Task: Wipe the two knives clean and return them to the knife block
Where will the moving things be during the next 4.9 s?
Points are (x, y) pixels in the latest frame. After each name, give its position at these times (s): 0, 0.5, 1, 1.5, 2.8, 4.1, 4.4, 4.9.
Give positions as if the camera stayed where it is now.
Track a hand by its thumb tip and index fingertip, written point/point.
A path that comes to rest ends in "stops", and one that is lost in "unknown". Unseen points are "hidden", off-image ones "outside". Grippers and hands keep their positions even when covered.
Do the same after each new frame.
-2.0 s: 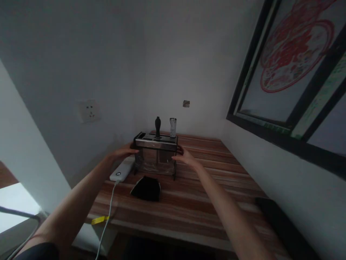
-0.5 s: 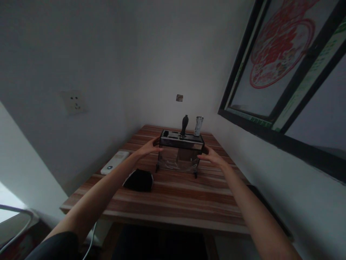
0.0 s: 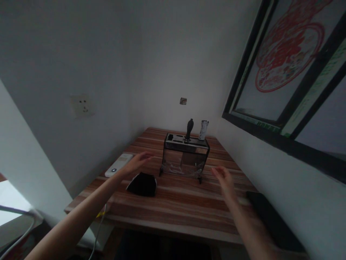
black and white cloth: (143, 185) (143, 184) (145, 186) (172, 191) (181, 194) stops
left hand: (152, 159)/(154, 155) (141, 180)/(144, 174) (141, 185)/(147, 177) (168, 188)/(170, 181) (177, 186)/(180, 186) stops
right hand: (213, 168)/(212, 169) (158, 187)/(158, 187) (154, 190)/(155, 185) (180, 191)/(180, 182) (190, 191)/(188, 185) (184, 134)/(184, 138) (181, 139)/(180, 134) (187, 130)/(189, 132)

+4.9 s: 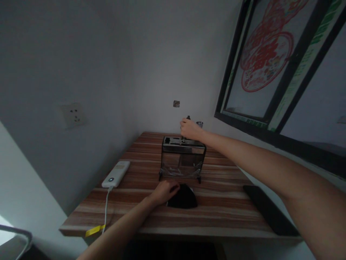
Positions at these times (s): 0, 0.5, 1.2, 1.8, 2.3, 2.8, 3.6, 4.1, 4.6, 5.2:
black and white cloth: (182, 197) (182, 197) (182, 197) (182, 197) (182, 197) (185, 196) (186, 212) (185, 212) (181, 215) (185, 213)
black-handled honing steel: (183, 142) (187, 132) (193, 113) (215, 116) (215, 200) (208, 213) (185, 204) (185, 200) (175, 208) (175, 204)
left hand: (179, 189)/(181, 190) (178, 189)/(181, 190) (178, 189)/(181, 190) (172, 177)/(174, 179) (172, 184)/(173, 185) (176, 197)/(177, 191) (179, 209)/(180, 207) (166, 217)/(170, 218) (170, 224)/(175, 212) (189, 229)/(183, 204)
right hand: (183, 133)/(186, 134) (187, 116)/(190, 118) (194, 87)/(198, 94) (238, 108)/(238, 111) (214, 225)/(217, 235) (210, 244)/(209, 234) (191, 238)/(186, 239) (190, 236)/(188, 246) (185, 245)/(184, 251) (184, 242)/(181, 249)

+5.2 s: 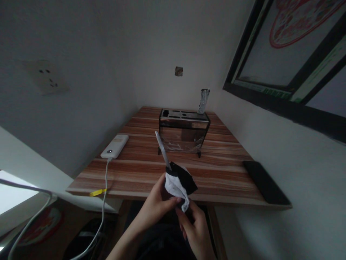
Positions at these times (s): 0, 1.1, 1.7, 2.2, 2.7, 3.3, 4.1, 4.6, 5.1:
black and white cloth: (179, 186) (178, 184) (182, 183) (178, 181) (173, 166) (166, 137) (174, 146) (181, 162) (189, 176)
black-handled honing steel: (171, 175) (175, 177) (175, 176) (171, 175) (174, 174) (178, 173) (180, 177) (182, 175) (183, 170)
left hand: (183, 198)/(178, 176) (169, 177)/(173, 170) (185, 192)/(179, 172) (181, 187)/(177, 178) (175, 169)/(173, 163) (167, 139)/(166, 136) (174, 150)/(173, 150) (185, 169)/(184, 168) (194, 187)/(194, 182)
right hand: (177, 207)/(175, 211) (180, 207)/(177, 206) (179, 206)/(177, 204) (177, 206)/(174, 202) unknown

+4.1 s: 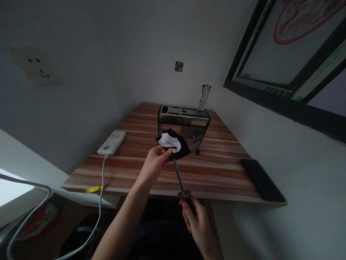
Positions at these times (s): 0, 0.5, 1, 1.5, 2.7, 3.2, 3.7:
black and white cloth: (173, 144) (180, 160) (188, 174) (187, 174) (159, 132) (169, 143) (191, 174)
black-handled honing steel: (178, 174) (180, 173) (182, 168) (181, 169) hidden hidden (187, 167)
left hand: (173, 148)/(172, 148) (184, 167)/(183, 166) (193, 185)/(192, 180) (189, 183)/(187, 177) (162, 135)/(160, 135) (169, 146)/(170, 145) (193, 181)/(192, 173)
right hand: (182, 202)/(178, 199) (184, 198)/(180, 201) (187, 194)/(186, 201) (185, 195)/(182, 199) unknown

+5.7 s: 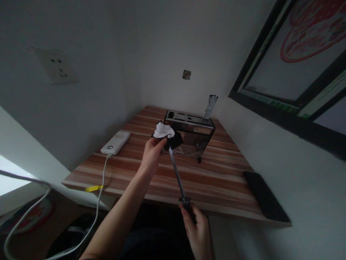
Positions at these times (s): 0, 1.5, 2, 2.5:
black and white cloth: (167, 135) (189, 183) (179, 171) (168, 145)
left hand: (167, 138)/(167, 138) (190, 191)/(189, 181) (182, 177)/(181, 170) (170, 149)/(169, 144)

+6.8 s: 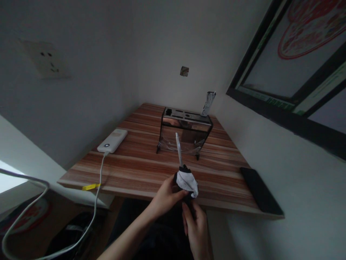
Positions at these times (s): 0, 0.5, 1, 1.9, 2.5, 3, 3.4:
black and white cloth: (187, 182) (183, 179) (164, 152) (164, 143) (187, 181) (182, 176) (167, 154)
black-handled honing steel: hidden (180, 175) (170, 179) (173, 181) (185, 176) (180, 173) hidden
left hand: (189, 192)/(188, 179) (185, 187)/(184, 176) (166, 156)/(165, 152) (166, 147)/(166, 146) (189, 191)/(189, 181) (183, 183)/(182, 175) (169, 158)/(168, 155)

